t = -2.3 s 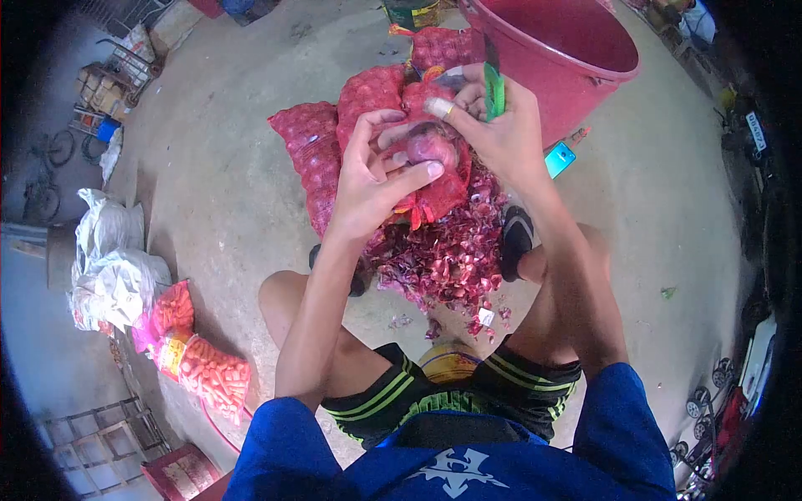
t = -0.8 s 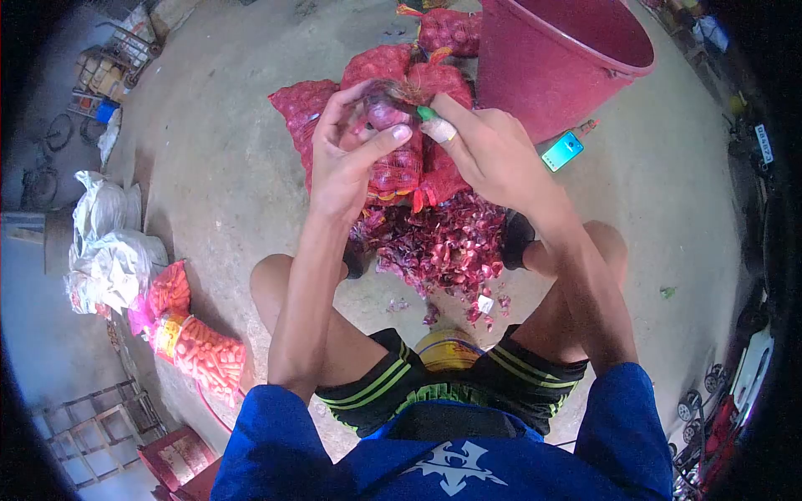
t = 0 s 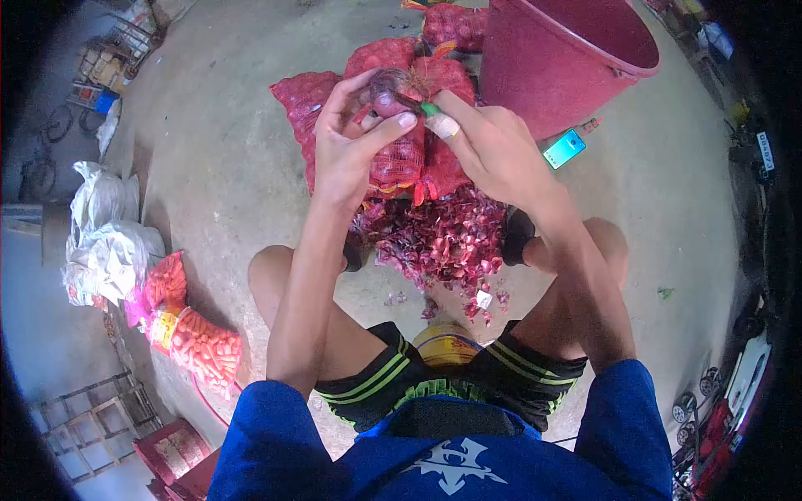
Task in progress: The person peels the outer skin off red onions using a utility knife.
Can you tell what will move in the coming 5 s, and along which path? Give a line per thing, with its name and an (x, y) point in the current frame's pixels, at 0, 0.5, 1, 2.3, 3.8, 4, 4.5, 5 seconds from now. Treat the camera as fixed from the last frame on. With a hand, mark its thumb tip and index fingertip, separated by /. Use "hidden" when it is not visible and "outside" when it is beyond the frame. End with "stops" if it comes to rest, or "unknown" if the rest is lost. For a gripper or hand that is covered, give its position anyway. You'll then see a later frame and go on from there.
red onion: (392, 95) (395, 101) (387, 113) (387, 105) (391, 95) (390, 98) (392, 93) (386, 86)
green utility knife: (427, 109) (431, 107) (430, 110) (442, 75) (436, 108) (428, 107) (426, 92) hidden
left hand: (408, 120)/(378, 73) (404, 124)/(385, 77) (388, 125)/(378, 84) (385, 117)/(373, 82) (420, 120)/(379, 68) (417, 120)/(381, 72) (421, 115)/(385, 64) (393, 110)/(384, 63)
right hand: (444, 129)/(439, 105) (444, 125)/(444, 105) (436, 124)/(441, 105) (447, 95)/(424, 63) (447, 123)/(428, 68) (439, 128)/(416, 75) (435, 109)/(415, 70) (434, 121)/(418, 102)

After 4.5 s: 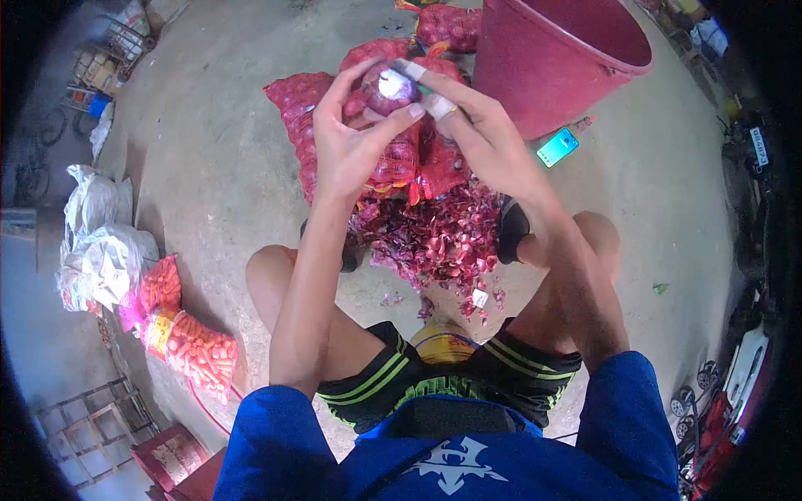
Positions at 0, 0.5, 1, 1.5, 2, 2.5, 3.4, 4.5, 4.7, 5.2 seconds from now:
red onion: (391, 90) (386, 84) (386, 96) (361, 91) (380, 96) (393, 95) (391, 99) (388, 90) (387, 92) (358, 67)
green utility knife: (425, 89) hidden hidden hidden (423, 103) (433, 88) (434, 82) (449, 57) (459, 51) (444, 70)
left hand: (420, 112)/(384, 62) (393, 107)/(383, 61) (352, 86)/(387, 96) (352, 88)/(367, 86) (403, 114)/(366, 72) (398, 107)/(382, 75) (399, 106)/(390, 74) (385, 102)/(389, 75) (384, 99)/(382, 73) (340, 89)/(355, 62)
right hand: (434, 106)/(414, 68) (432, 119)/(415, 101) (452, 153)/(437, 145) (496, 139)/(483, 129) (425, 116)/(408, 69) (450, 106)/(428, 71) (448, 93)/(430, 62) (453, 72)/(440, 47) (462, 64)/(450, 38) (493, 66)/(482, 39)

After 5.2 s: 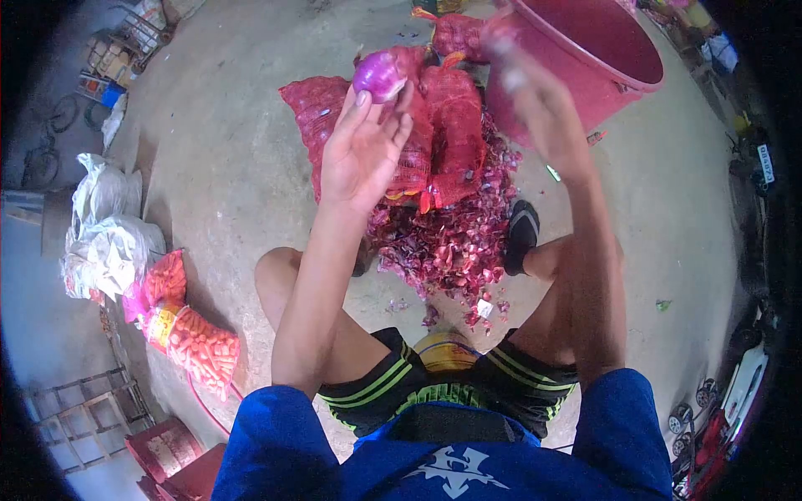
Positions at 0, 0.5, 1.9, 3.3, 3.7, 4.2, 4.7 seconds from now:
red onion: (380, 76) (406, 96) (408, 101) (426, 106) stops
green utility knife: (464, 83) (448, 103) (448, 101) (501, 91) (510, 78) (531, 65) (536, 60)
left hand: (361, 97)/(377, 70) (425, 121)/(387, 69) (429, 126)/(389, 76) (447, 141)/(415, 79) (443, 134)/(407, 77) (445, 134)/(414, 76) (443, 134)/(412, 74)
right hand: (510, 82)/(500, 54) (459, 121)/(450, 71) (460, 120)/(436, 77) (456, 109)/(460, 79) (459, 100)/(467, 66) (485, 88)/(494, 51) (490, 79)/(503, 50)

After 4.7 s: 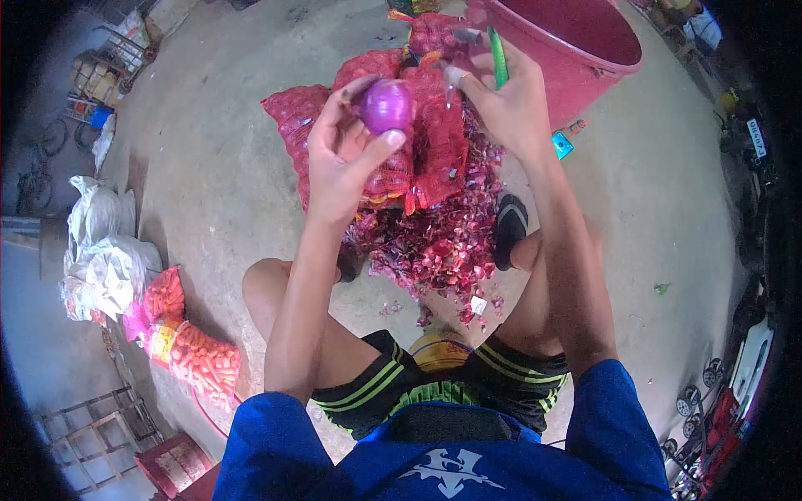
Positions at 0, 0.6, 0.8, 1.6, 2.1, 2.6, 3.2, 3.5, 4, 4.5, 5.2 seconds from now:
red onion: (386, 108) (370, 105) (382, 109) (367, 114) (377, 128) (415, 176) hidden hidden hidden hidden hidden
green utility knife: (497, 53) (489, 56) (472, 67) (445, 116) (417, 134) (449, 144) (489, 104) (510, 64) (509, 71) (465, 87) (482, 55)
left hand: (405, 137)/(372, 80) (367, 121)/(359, 82) (376, 123)/(364, 83) (396, 128)/(361, 92) (400, 144)/(365, 106) (426, 212)/(425, 156) (436, 83)/(422, 63) (450, 163)/(448, 152) (450, 136)/(448, 117) (442, 134)/(439, 131) (440, 143)/(432, 101)
right hand: (451, 76)/(464, 45) (441, 84)/(459, 37) (417, 94)/(431, 39) (442, 130)/(431, 91) (430, 145)/(425, 113) (457, 164)/(470, 148) (497, 118)/(488, 97) (520, 86)/(515, 66) (524, 86)/(512, 58) (493, 106)/(474, 80) (494, 74)/(492, 60)

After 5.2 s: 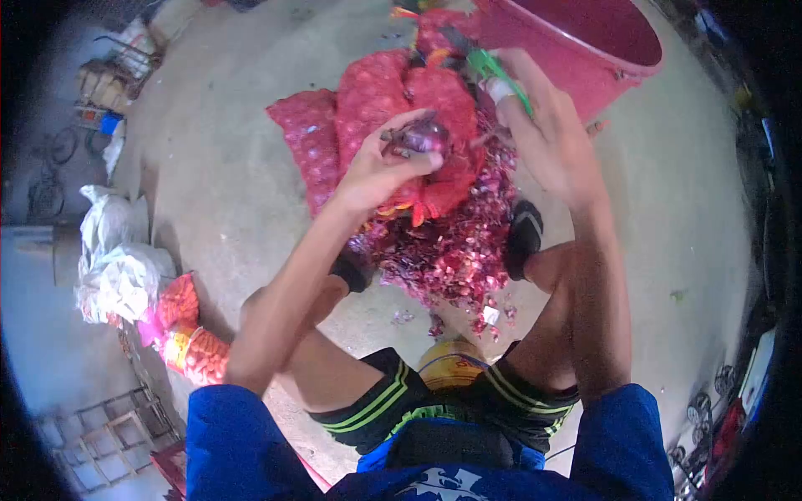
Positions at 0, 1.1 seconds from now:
green utility knife: (486, 66) (466, 63)
red onion: (425, 138) (377, 151)
left hand: (442, 167)/(433, 116) (406, 189)/(381, 123)
right hand: (500, 91)/(498, 72) (415, 117)/(421, 76)

